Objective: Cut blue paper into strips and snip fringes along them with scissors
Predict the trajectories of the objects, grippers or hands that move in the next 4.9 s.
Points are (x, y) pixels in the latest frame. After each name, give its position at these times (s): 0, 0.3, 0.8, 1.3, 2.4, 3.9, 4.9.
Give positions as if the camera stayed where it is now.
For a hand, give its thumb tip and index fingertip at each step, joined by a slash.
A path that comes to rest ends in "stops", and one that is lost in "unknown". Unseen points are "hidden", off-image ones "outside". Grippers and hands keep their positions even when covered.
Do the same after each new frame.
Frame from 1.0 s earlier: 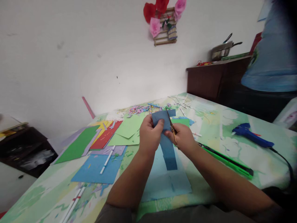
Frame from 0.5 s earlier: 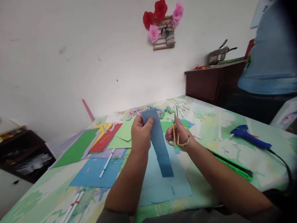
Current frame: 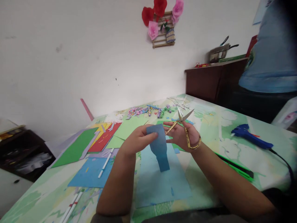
gold-handled scissors: (182, 123) (184, 123) (189, 121) (188, 124) (196, 122) (192, 122) (196, 121)
long blue paper strip: (160, 147) (163, 152) (168, 154) (174, 149) (165, 141) (178, 159) (165, 118)
left hand: (159, 133)/(161, 135) (158, 150)/(163, 151) (169, 155)/(169, 158) (172, 142)/(173, 149) (164, 132)/(163, 134) (179, 139)/(183, 141) (179, 138)/(177, 143)
right hand: (181, 121)/(166, 124) (191, 117)/(164, 123) (202, 114)/(165, 119) (190, 124)/(170, 128) (181, 124)/(184, 121) (181, 127)/(181, 128) (185, 121)/(186, 125)

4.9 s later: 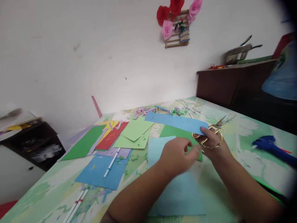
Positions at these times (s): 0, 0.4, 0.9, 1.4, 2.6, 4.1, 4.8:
gold-handled scissors: (214, 128) (214, 127) (212, 130) (183, 147) (182, 149) (195, 139) (203, 135)
long blue paper strip: (176, 122) (172, 127) (159, 127) (163, 129) (163, 131) (150, 123) (170, 113)
left hand: (194, 146)/(190, 151) (181, 141)/(184, 139) (171, 126)/(174, 132) (173, 128)/(175, 139) (174, 130)/(177, 145) (161, 128)/(154, 136) (176, 133)/(176, 136)
right hand: (200, 128)/(201, 132) (196, 131)/(198, 132) (200, 129)/(202, 136) (177, 146)/(180, 153) (176, 151)/(178, 159) (184, 139)/(183, 142) (187, 136)/(192, 138)

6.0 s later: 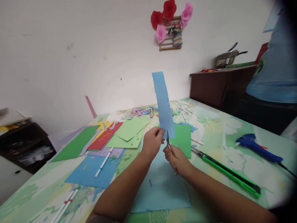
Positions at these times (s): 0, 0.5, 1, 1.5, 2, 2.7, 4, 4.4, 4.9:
gold-handled scissors: (169, 148) (169, 147) (169, 148) (173, 146) (176, 145) (175, 144) (172, 147) (174, 145) (179, 142)
long blue paper strip: (163, 105) (163, 106) (160, 108) (169, 112) (176, 107) (172, 110) (165, 112) (160, 110) (161, 145)
left hand: (164, 129)/(164, 134) (164, 129)/(164, 135) (164, 129)/(164, 136) (168, 133)/(166, 141) (170, 137)/(166, 144) (170, 136)/(168, 143) (165, 128)/(165, 134) (169, 131)/(168, 138) (162, 127)/(159, 128)
right hand: (164, 148)/(165, 155) (163, 150)/(167, 157) (163, 151)/(166, 156) (168, 144)/(167, 151) (171, 146)/(168, 151) (168, 144)/(165, 150) (162, 153)/(169, 157) (164, 150)/(171, 155) (169, 141)/(171, 147)

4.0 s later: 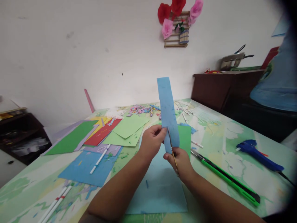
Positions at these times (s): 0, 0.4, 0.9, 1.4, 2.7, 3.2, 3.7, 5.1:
gold-handled scissors: (172, 149) (174, 147) (179, 145) (180, 137) (165, 132) (168, 127) (166, 130) (165, 133)
long blue paper strip: (168, 112) (163, 110) (159, 146) stops
small blue paper piece: hidden hidden (160, 143) (161, 140) (155, 127) (156, 125) (155, 127) (154, 128)
left hand: (167, 129)/(166, 136) (170, 133)/(169, 139) (163, 128)/(161, 128) (168, 131)/(165, 131) (158, 130)/(158, 132) (157, 127)/(159, 133) (157, 129)/(160, 136) (156, 131)/(157, 140)
right hand: (162, 154)/(168, 159) (164, 151)/(171, 157) (170, 143)/(171, 149) (173, 142)/(182, 142) (159, 143)/(172, 138) (163, 140)/(174, 133) (162, 143)/(173, 138) (161, 145)/(172, 141)

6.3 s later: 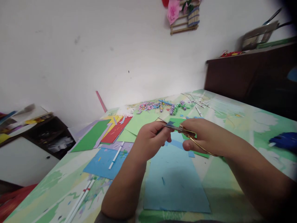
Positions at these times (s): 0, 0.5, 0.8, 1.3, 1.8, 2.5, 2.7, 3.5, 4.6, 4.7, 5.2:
small blue paper piece: (170, 125) (169, 127) (168, 125) (169, 126) (170, 128) (172, 126) (173, 130) (171, 126) (172, 127) (173, 128) (173, 131)
left hand: (171, 128)/(172, 138) (170, 129)/(172, 135) (168, 129)/(170, 133) (168, 129)/(172, 138) (170, 132)/(173, 138) (170, 131)/(173, 141) (173, 134)/(175, 140) (170, 131)/(174, 142) (171, 134)/(176, 145) (172, 133)/(175, 144) (174, 135)/(177, 142)
right hand: (177, 145)/(189, 139) (175, 146)/(192, 137) (174, 141)/(190, 134) (174, 146)/(185, 137) (175, 150)/(187, 136) (176, 149)/(187, 137) (178, 151)/(190, 136) (176, 145)/(186, 137) (179, 148)/(187, 138) (178, 148)/(188, 138) (178, 154)/(194, 139)

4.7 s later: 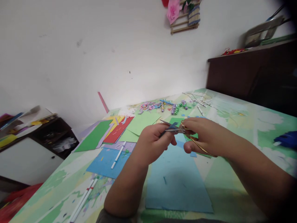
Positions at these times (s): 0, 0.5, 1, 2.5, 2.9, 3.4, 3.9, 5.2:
left hand: (172, 132)/(176, 143) (175, 134)/(177, 141) (171, 131)/(176, 141) (170, 130)/(174, 142) (171, 130)/(175, 142) (175, 131)/(178, 139) (177, 130)/(178, 138) (170, 129)/(171, 144)
right hand: (179, 147)/(189, 137) (179, 153)/(195, 138) (177, 147)/(188, 136) (177, 147)/(189, 137) (179, 147)/(190, 137) (178, 149)/(193, 139) (180, 143)/(198, 137) (180, 147)/(190, 136)

